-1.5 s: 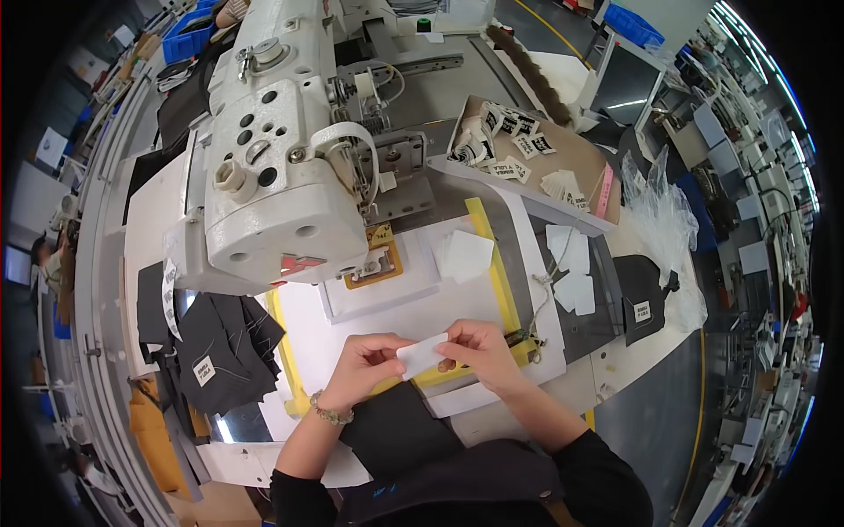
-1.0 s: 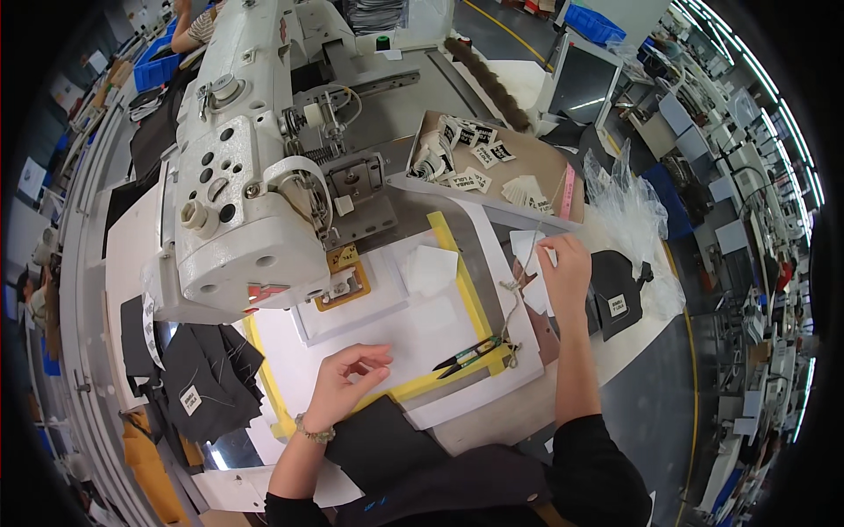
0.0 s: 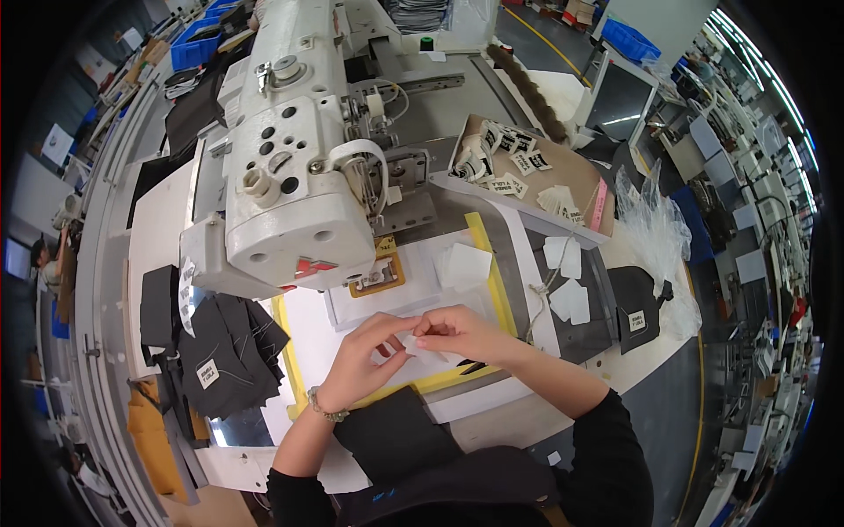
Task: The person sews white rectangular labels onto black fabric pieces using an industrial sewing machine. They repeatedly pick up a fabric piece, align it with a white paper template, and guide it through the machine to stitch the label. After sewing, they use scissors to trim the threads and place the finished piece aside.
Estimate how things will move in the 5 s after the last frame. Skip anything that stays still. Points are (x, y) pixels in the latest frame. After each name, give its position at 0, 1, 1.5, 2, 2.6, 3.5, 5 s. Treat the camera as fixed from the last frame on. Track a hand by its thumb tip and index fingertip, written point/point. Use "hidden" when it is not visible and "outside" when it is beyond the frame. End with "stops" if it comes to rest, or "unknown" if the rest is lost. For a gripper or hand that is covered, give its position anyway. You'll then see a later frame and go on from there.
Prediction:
white backing paper: (421, 347) (396, 317) (383, 298) (379, 291) (374, 287) (375, 287) (375, 274)
left hand: (403, 358)/(418, 321) (392, 349)/(396, 317) (392, 349)/(377, 294) (388, 347)/(373, 290) (402, 339)/(371, 281) (400, 345)/(372, 283) (395, 415)/(394, 409)
right hand: (415, 345)/(414, 346) (414, 330)/(405, 311) (407, 338)/(394, 299) (403, 335)/(392, 295) (403, 336)/(391, 297) (402, 338)/(391, 298) (447, 398)/(435, 382)

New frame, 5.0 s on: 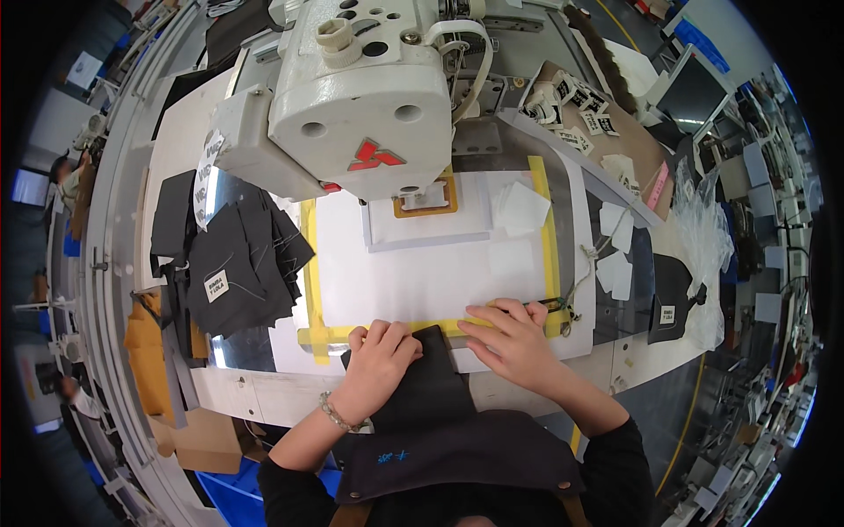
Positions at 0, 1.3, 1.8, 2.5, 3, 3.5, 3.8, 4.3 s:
black fabric piece: (419, 372) (503, 239) (459, 209) (427, 214) stops
left hand: (414, 355)/(415, 349) (449, 289)/(464, 278) (418, 263)/(431, 249) (392, 260)/(381, 237) (392, 255)/(377, 229) (390, 255)/(381, 236) (388, 254)/(382, 238) (382, 257)/(378, 247)
right hand: (474, 347)/(465, 327) (536, 256)/(538, 205) (496, 250)/(501, 174) (479, 244)/(468, 226) (480, 244)/(472, 225) (481, 245)/(474, 226) (481, 244)/(473, 225) (489, 253)/(479, 237)

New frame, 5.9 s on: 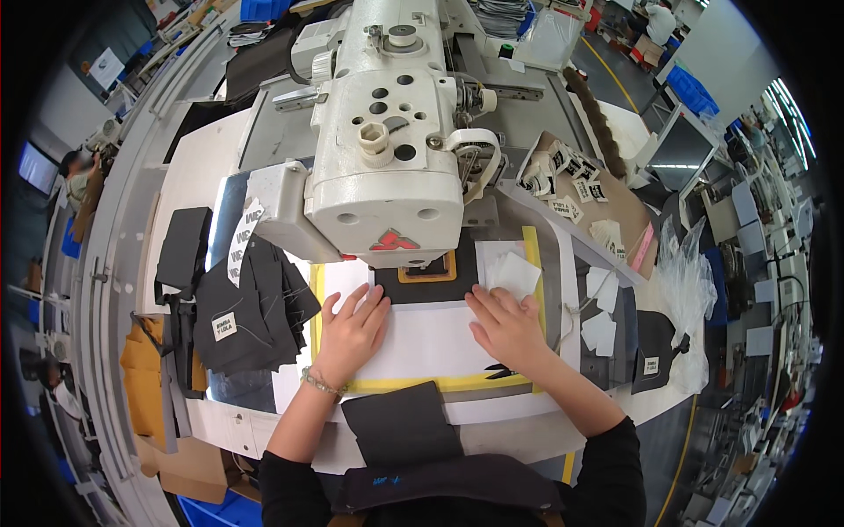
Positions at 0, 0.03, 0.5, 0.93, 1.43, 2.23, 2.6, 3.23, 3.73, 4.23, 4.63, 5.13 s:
white printed brand label: hidden hidden hidden hidden hidden hidden (565, 208) (447, 309) (421, 295) (420, 265) stops
left hand: (379, 317)/(386, 303) (379, 317)/(385, 303) (376, 321)/(383, 301) (372, 318)/(381, 301) (367, 317)/(376, 301) (372, 315)/(378, 302) (375, 313)/(380, 300) (441, 336)/(440, 311) (407, 302)/(411, 298) (404, 296)/(414, 285) (418, 297)/(423, 278) (421, 301)/(424, 277)
right hand: (476, 325)/(473, 298) (475, 324)/(474, 298) (474, 326)/(472, 300) (476, 336)/(474, 305) (601, 348)/(613, 332) (591, 292)/(592, 286) (562, 215)/(565, 205) (452, 317)/(456, 307) (432, 306)/(434, 299) (440, 278)/(438, 273) stops

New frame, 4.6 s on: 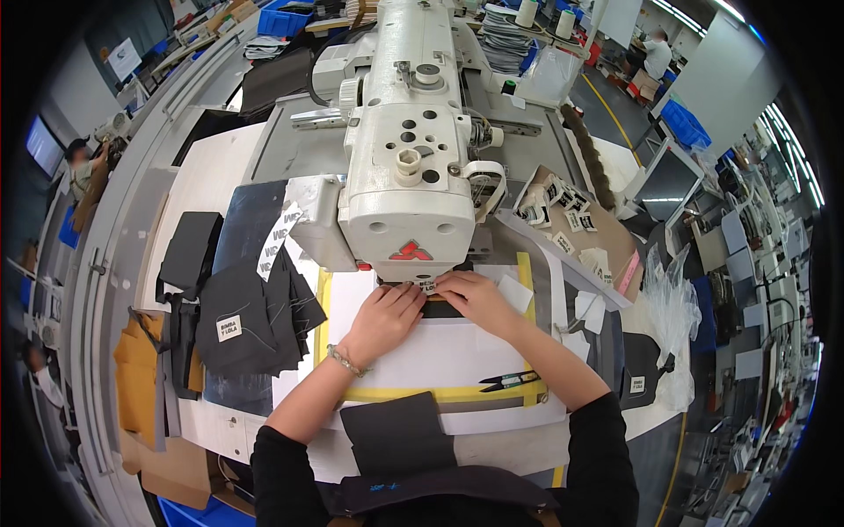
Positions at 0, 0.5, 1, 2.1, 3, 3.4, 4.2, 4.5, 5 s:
white printed brand label: (427, 285) (425, 285) (424, 286) (430, 280) (436, 279) (433, 283) hidden hidden (409, 280)
left hand: (416, 314)/(422, 296) (419, 318)/(423, 295) (428, 329)/(422, 294) (403, 315)/(394, 287) (407, 291)/(396, 275) (398, 294)/(391, 273) (389, 278)/(385, 269) (392, 276)/(388, 264) (383, 305)/(393, 292)
right hand: (442, 294)/(438, 288) (440, 295)/(438, 288) (437, 299)/(438, 292) (440, 316)/(425, 288) (449, 313)/(433, 286) (446, 313)/(431, 290) (442, 296)/(431, 276) (452, 303)/(438, 284) (430, 325)/(425, 309)

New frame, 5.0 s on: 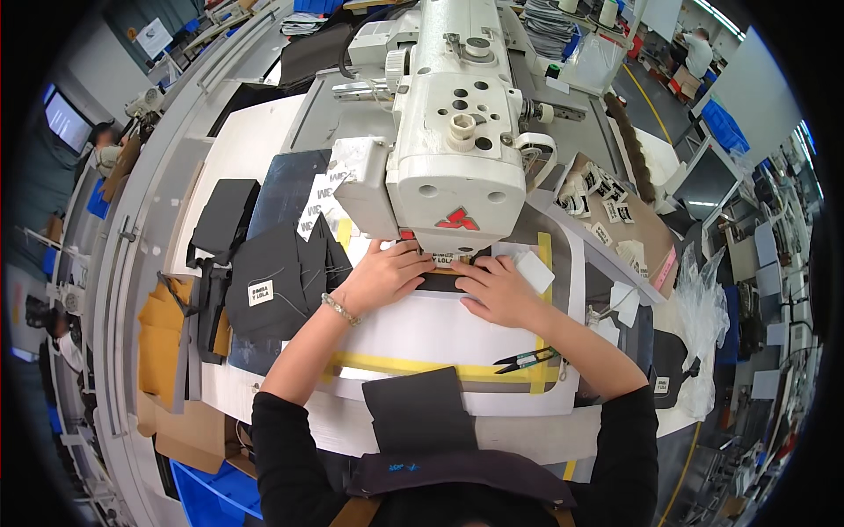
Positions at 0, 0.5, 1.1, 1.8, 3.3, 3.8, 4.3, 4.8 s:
black fabric piece: (443, 274) (443, 274) (443, 274) (443, 274) (462, 270) (458, 269) (443, 286) (413, 319)
white printed brand label: (443, 261) (443, 261) (443, 261) (443, 261) (443, 261) (443, 261) (436, 275) (413, 330)
left hand: (419, 279)/(430, 266) (429, 281)/(444, 271) (426, 284)/(439, 271) (418, 267)/(428, 259) (403, 281)/(403, 274) (410, 277)/(412, 267) (397, 304)/(410, 295) (386, 368)/(392, 363)
right hand: (465, 302)/(461, 286) (464, 304)/(465, 284) (460, 305)/(462, 285) (466, 285)/(469, 275) (498, 278)/(494, 278) (496, 280)/(491, 277) (488, 302)/(480, 299) (499, 357)/(493, 344)

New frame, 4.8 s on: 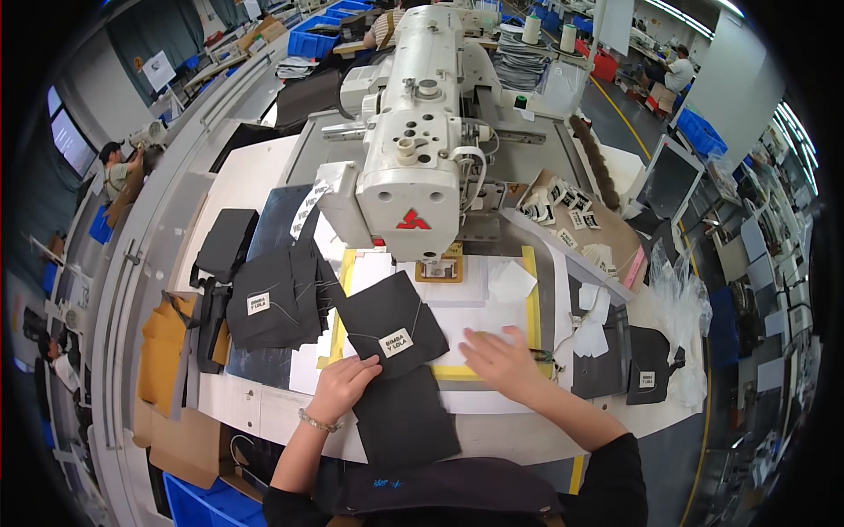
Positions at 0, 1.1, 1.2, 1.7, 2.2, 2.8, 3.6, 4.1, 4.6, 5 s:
black fabric piece: (392, 325) (389, 327) (386, 329) (383, 339) (386, 340) (382, 325) (271, 301) stops
white printed brand label: (396, 343) (396, 346) (393, 346) (391, 351) (394, 353) (337, 336) (263, 308) stops
green and black thread snips: (535, 356) (522, 344) (506, 341) (439, 297) (421, 300) (472, 297) (559, 326) (577, 344) stops
white backing paper: hidden hidden hidden hidden hidden hidden (503, 285) (503, 285) (503, 285) (503, 304)
left hand: (370, 374)/(375, 369) (368, 385)/(374, 373) (365, 385)/(373, 373) (367, 395)/(377, 388) (367, 395)/(379, 391) (337, 304)/(340, 296) (234, 332)/(230, 328) (413, 330)/(421, 321) (454, 336)/(463, 328) (469, 337)/(481, 305)
right hand: (475, 360)/(468, 347) (539, 354)/(537, 342) (518, 350)/(517, 335) (451, 315)/(435, 288) (444, 313)/(429, 297) (479, 314)/(478, 291) (557, 331)/(567, 317) (510, 327)/(513, 319) (515, 325)/(516, 309) (508, 335)/(512, 317)

